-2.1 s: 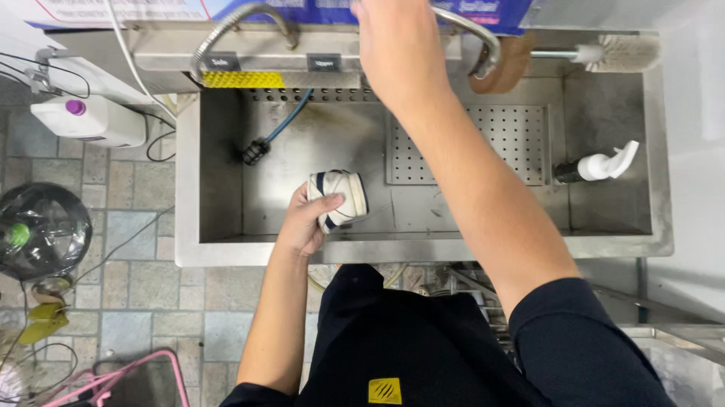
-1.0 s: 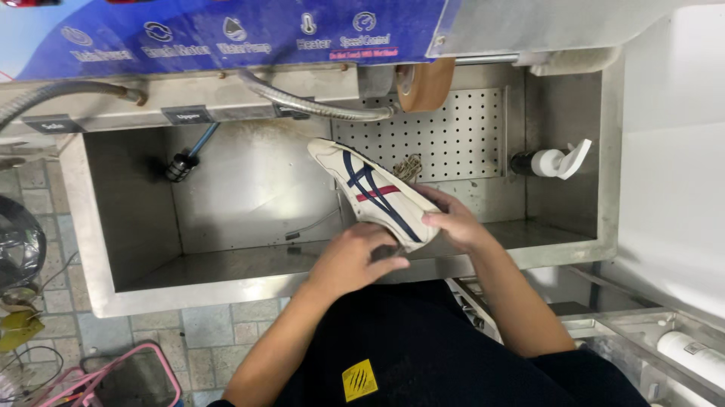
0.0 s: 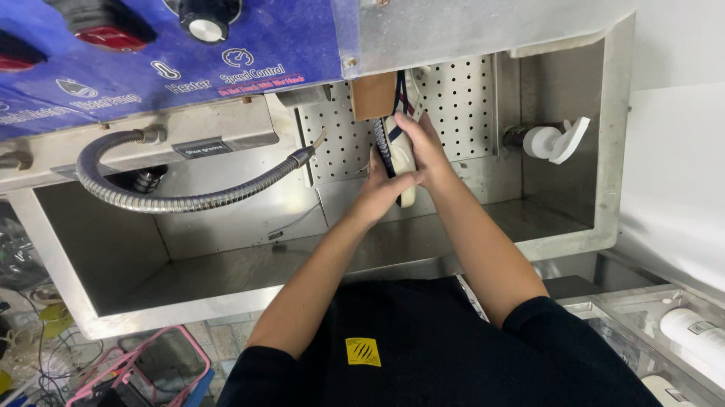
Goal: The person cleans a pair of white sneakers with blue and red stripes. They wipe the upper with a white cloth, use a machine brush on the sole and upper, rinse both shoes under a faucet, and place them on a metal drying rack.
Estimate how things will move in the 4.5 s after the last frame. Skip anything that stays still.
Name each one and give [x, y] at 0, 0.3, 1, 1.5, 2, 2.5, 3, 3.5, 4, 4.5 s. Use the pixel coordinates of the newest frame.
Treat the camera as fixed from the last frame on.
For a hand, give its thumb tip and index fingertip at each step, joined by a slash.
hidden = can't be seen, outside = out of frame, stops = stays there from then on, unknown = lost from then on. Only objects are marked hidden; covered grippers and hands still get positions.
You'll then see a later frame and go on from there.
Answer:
white sneaker with blue and red stripes: [398, 136] [397, 125] [398, 117] [399, 125] [401, 128] [404, 131] [408, 125] [413, 128] [412, 138] [421, 140]
left hand: [419, 174]/[390, 138] [412, 143]/[393, 122] [409, 130]/[393, 115] [415, 140]/[392, 111] [418, 160]/[389, 117] [418, 178]/[385, 125] [424, 192]/[380, 134] [435, 204]/[388, 148] [437, 220]/[390, 156] [424, 184]/[398, 158]
right hand: [401, 115]/[399, 104] [397, 91]/[387, 93] [402, 81]/[387, 86] [403, 83]/[392, 88] [404, 96]/[395, 93] [406, 109]/[399, 103] [408, 121]/[403, 113] [410, 135]/[405, 124] [412, 155]/[407, 143] [423, 151]/[417, 143]

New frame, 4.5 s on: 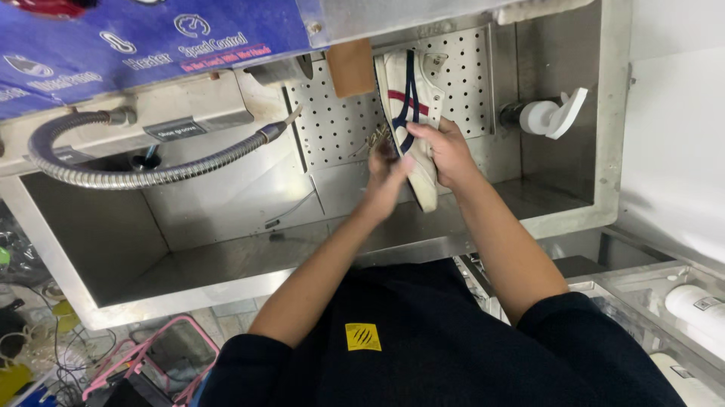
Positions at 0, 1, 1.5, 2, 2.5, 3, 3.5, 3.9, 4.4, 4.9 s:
white sneaker with blue and red stripes: [410, 120] [400, 141] [361, 155] [349, 117] [345, 110] [346, 110] [349, 120] [350, 123] [352, 150] [358, 155]
left hand: [414, 164]/[388, 140] [390, 156]/[367, 109] [333, 115]/[360, 118] [321, 64]/[331, 70] [320, 70]/[341, 69] [318, 75]/[338, 62] [318, 75]/[345, 68] [315, 71]/[348, 79] [316, 109]/[351, 109] [322, 109]/[351, 105]
right hand: [412, 131]/[406, 123] [409, 178]/[403, 160] [394, 198]/[407, 142] [358, 132]/[356, 103] [353, 117]/[349, 94] [358, 133]/[362, 93] [370, 163]/[368, 105] [373, 180]/[371, 112] [399, 222]/[384, 152] [406, 214]/[379, 163]

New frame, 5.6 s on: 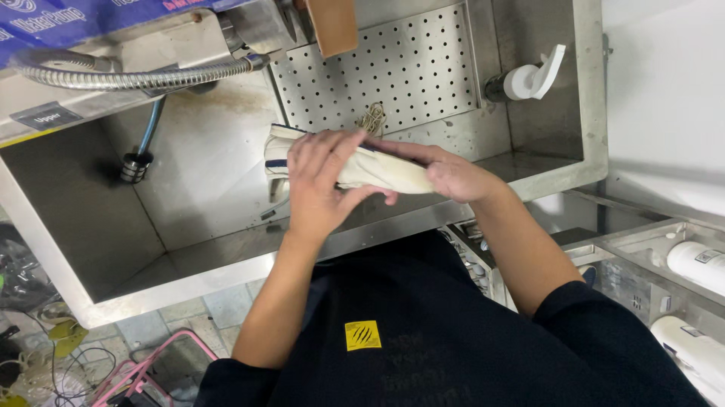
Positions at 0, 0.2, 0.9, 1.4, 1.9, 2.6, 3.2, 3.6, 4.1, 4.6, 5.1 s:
white sneaker with blue and red stripes: [353, 165] [339, 173] [190, 186] [163, 207] [141, 206] [108, 222] [144, 203] [159, 199] [281, 201] [243, 203] [76, 154]
left hand: [382, 189]/[357, 133] [341, 180]/[309, 147] [190, 205]/[188, 151] [114, 165]/[156, 159] [118, 192]/[98, 169] [76, 211]/[139, 195] [150, 241]/[152, 205] [129, 239]/[188, 217] [234, 228]/[280, 221] [228, 219]/[256, 206] [63, 147]/[76, 128]
right hand: [420, 177]/[369, 143] [365, 210]/[344, 148] [167, 189]/[182, 121] [91, 153]/[118, 160] [100, 185]/[100, 151] [109, 178]/[124, 147] [112, 156]/[129, 145] [176, 179]/[187, 143] [311, 198]/[327, 161] [253, 284]/[278, 210] [49, 185]/[69, 132]

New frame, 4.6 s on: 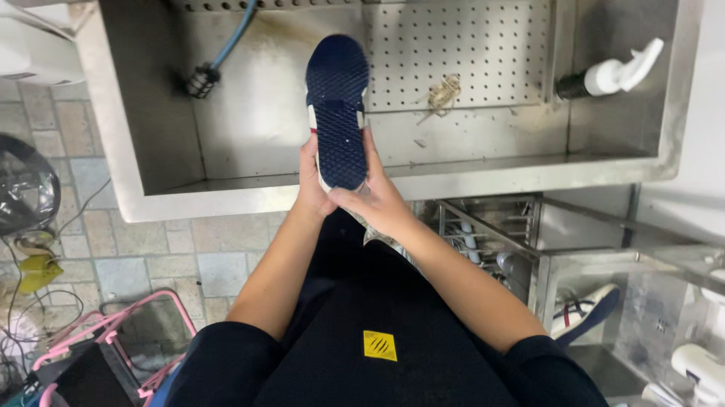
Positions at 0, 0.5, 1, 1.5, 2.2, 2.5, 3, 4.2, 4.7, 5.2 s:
white sneaker with blue and red stripes: [338, 113] [174, 32] [184, 44] [301, 115] [551, 306] [544, 257] [435, 87] [434, 72] [434, 68] [439, 68]
left hand: [313, 130]/[343, 124] [155, 27]/[175, 12] [160, 20]/[189, 21] [271, 125]/[314, 119] [533, 261]/[557, 288] [521, 209]/[507, 266] [456, 54]/[441, 18] outside [441, 18]/[435, 5] outside
right hand: [333, 194]/[368, 130] [150, 46]/[183, 1] [165, 63]/[192, 18] [309, 195]/[347, 134] [554, 353]/[585, 328] [568, 314]/[595, 217] [443, 63]/[442, 48] [448, 8]/[437, 28] [444, 28]/[450, 27] [453, 42]/[443, 22]

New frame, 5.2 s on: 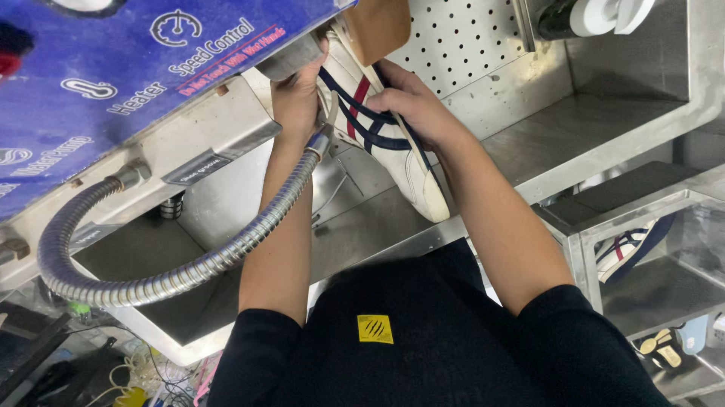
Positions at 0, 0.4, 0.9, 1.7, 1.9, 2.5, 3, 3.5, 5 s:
white sneaker with blue and red stripes: [376, 124] [377, 124] [382, 127] [376, 137] [382, 129] [404, 105] [426, 76] [429, 79] [704, 273]
left hand: [323, 46]/[313, 32] [323, 52]/[315, 42] [328, 49]/[311, 49] [381, 160]/[364, 108] [380, 168]/[350, 123] [386, 103]/[355, 62] [416, 64]/[401, 43] [423, 87]/[408, 49] [698, 382]/outside
right hand: [377, 106]/[359, 65] [374, 103]/[357, 67] [386, 96]/[359, 65] [395, 159]/[395, 90] [385, 163]/[413, 111] [404, 162]/[443, 84] [414, 123]/[445, 60] [421, 133]/[453, 75] [656, 286]/[656, 248]

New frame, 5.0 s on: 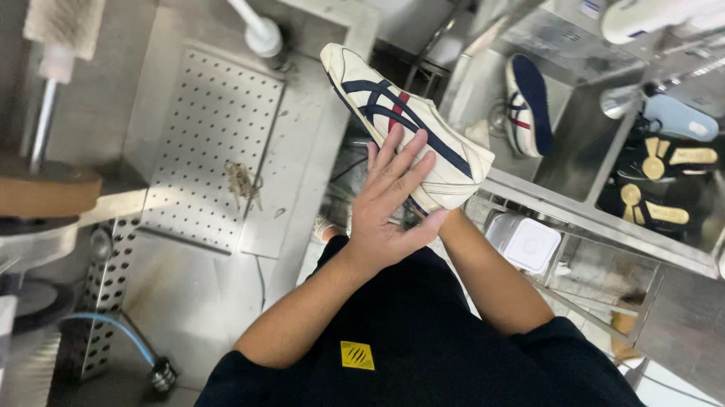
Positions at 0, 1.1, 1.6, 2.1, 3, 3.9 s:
white sneaker with blue and red stripes: [402, 127] [472, 96] [460, 87] [487, 103] [555, 94] [529, 100]
white sneaker with blue and red stripes: [527, 106] [527, 106] [517, 104] [516, 119] [529, 140] [566, 143]
left hand: [437, 211]/[432, 159] [489, 130]/[473, 90] [465, 115]/[459, 79] [487, 130]/[473, 87] [550, 141]/[524, 77] [511, 139]/[506, 83]
right hand: [442, 152]/[409, 129] [534, 179]/[540, 161] [520, 154]/[532, 123] [512, 156]/[530, 127] [552, 160]/[528, 155] [583, 166]/[581, 143]

